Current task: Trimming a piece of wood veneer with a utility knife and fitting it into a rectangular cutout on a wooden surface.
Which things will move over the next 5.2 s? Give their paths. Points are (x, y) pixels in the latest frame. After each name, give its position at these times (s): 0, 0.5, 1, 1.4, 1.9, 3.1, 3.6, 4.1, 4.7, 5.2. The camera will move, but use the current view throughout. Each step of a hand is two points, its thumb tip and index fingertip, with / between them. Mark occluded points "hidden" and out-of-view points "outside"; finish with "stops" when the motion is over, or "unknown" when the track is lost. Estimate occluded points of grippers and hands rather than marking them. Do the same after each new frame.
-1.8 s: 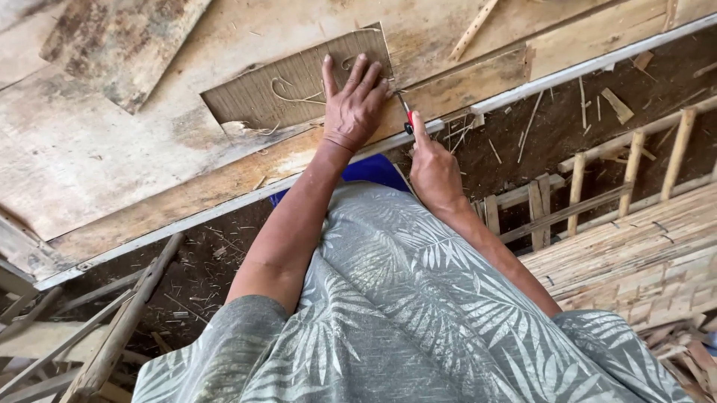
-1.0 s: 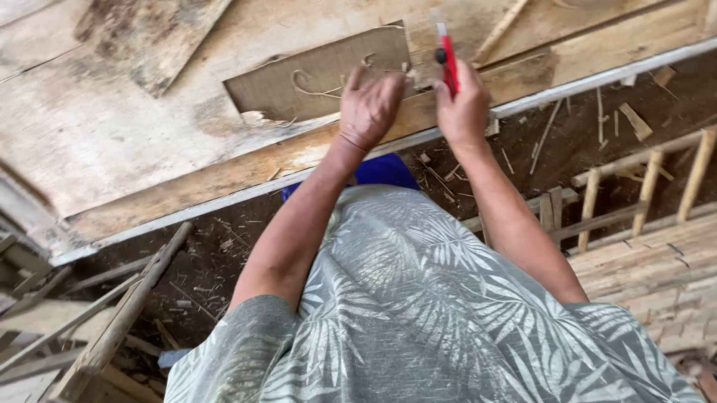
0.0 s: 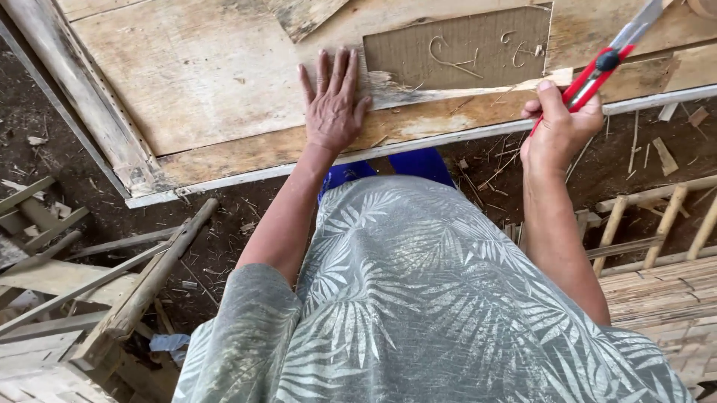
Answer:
red utility knife: (603, 65) (624, 117) (664, 201) (388, 106) (377, 81) (508, 43) (545, 28) (644, 31) (649, 17) (541, 22)
thin ragged veneer strip: (459, 94) (460, 120) (565, 224) hidden hidden hidden hidden hidden hidden hidden
curled wood shavings: (454, 59) (454, 59) (454, 59) (454, 59) (454, 59) (469, 47) (413, 56) stops
left hand: (373, 96)/(354, 53) (367, 99)/(360, 58) (376, 117)/(368, 68) (365, 111)/(355, 66) (368, 112)/(356, 65) (450, 62)/(446, 57) (524, 51)/(522, 30) (511, 59)/(517, 48) (431, 132)/(432, 135) (419, 97)/(424, 69)
right hand: (544, 83)/(561, 85) (551, 120)/(578, 114) (609, 194)/(643, 194) (394, 121)/(399, 118) (378, 111)/(381, 108) (511, 67)/(519, 58) (531, 55)/(539, 47) (608, 56)/(616, 50) (617, 40)/(621, 34) (527, 50)/(536, 41)

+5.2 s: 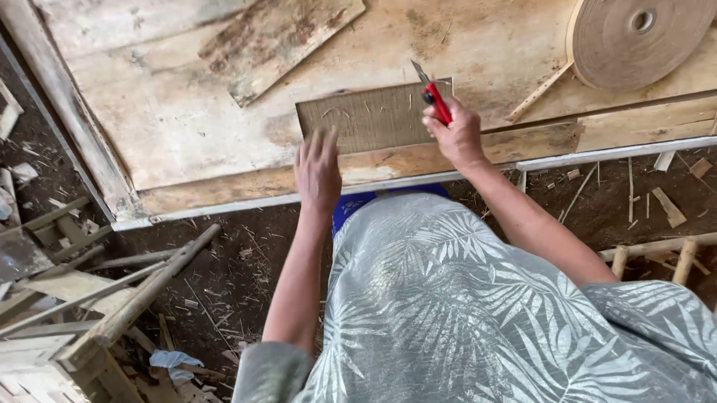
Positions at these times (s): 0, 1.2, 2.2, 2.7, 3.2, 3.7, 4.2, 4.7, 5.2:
red utility knife: (434, 96) (467, 84) (521, 168) (460, 140) (469, 129) (398, 25) outside (444, 18) (471, 69)
stained rectangular veneer piece: (282, 39) (282, 39) (282, 39) (282, 39) (282, 39) (282, 39) (303, 37) (347, 124) (377, 129)
left hand: (337, 153)/(335, 132) (265, 225)/(269, 221) (375, 154)/(376, 146) (382, 147)/(378, 150) (330, 197)/(327, 199) (254, 140)/(237, 131) (249, 90)/(219, 79) (235, 125)/(234, 130) (280, 143)/(277, 140)
right hand: (426, 118)/(431, 111) (461, 97)/(465, 95) (505, 180)/(510, 183) (455, 150)/(454, 149) (464, 142)/(462, 140) (396, 54)/(398, 44) (360, 18)/(361, 4) (400, 62)/(411, 45) (433, 98)/(449, 88)

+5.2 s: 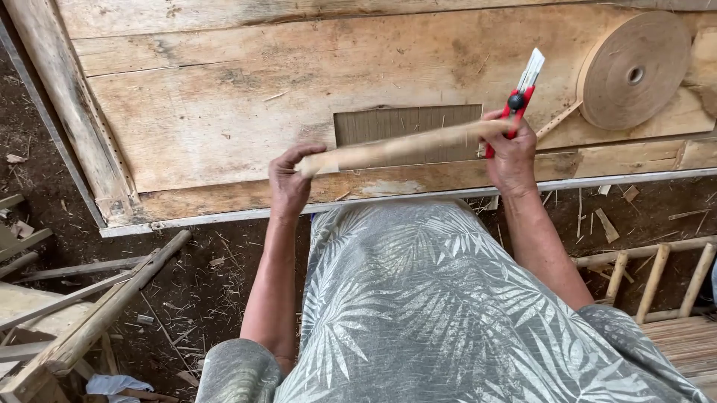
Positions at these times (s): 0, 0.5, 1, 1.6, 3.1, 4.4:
red utility knife: (516, 103) (511, 126) (494, 124) (491, 133) (490, 111) (475, 116)
stained rectangular veneer piece: (406, 147) (418, 136) stops
left hand: (329, 156)/(328, 154) (347, 164)/(338, 143) (343, 164)/(335, 137) (356, 163)/(341, 111) (380, 156)/(355, 115) (371, 173)/(361, 113)
right hand: (478, 125)/(493, 118) (484, 144)/(494, 138) (475, 142)/(483, 135) (473, 150)/(487, 140) (481, 125)/(493, 114) (473, 129)/(483, 112)

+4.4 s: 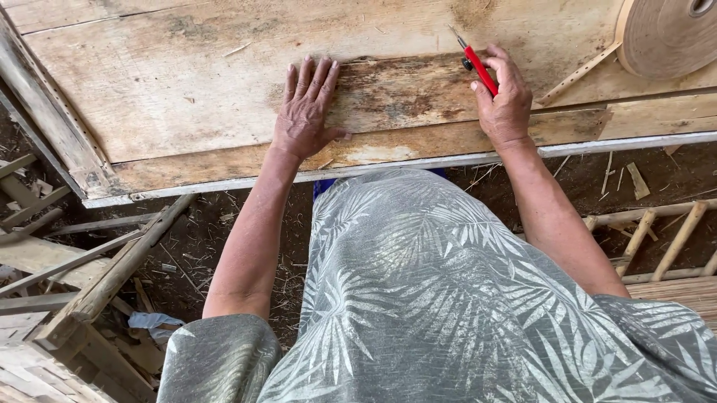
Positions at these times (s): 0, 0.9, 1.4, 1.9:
left hand: (353, 137)/(337, 65) (332, 121)/(333, 75) (319, 106)/(334, 61) (348, 118)/(329, 66)

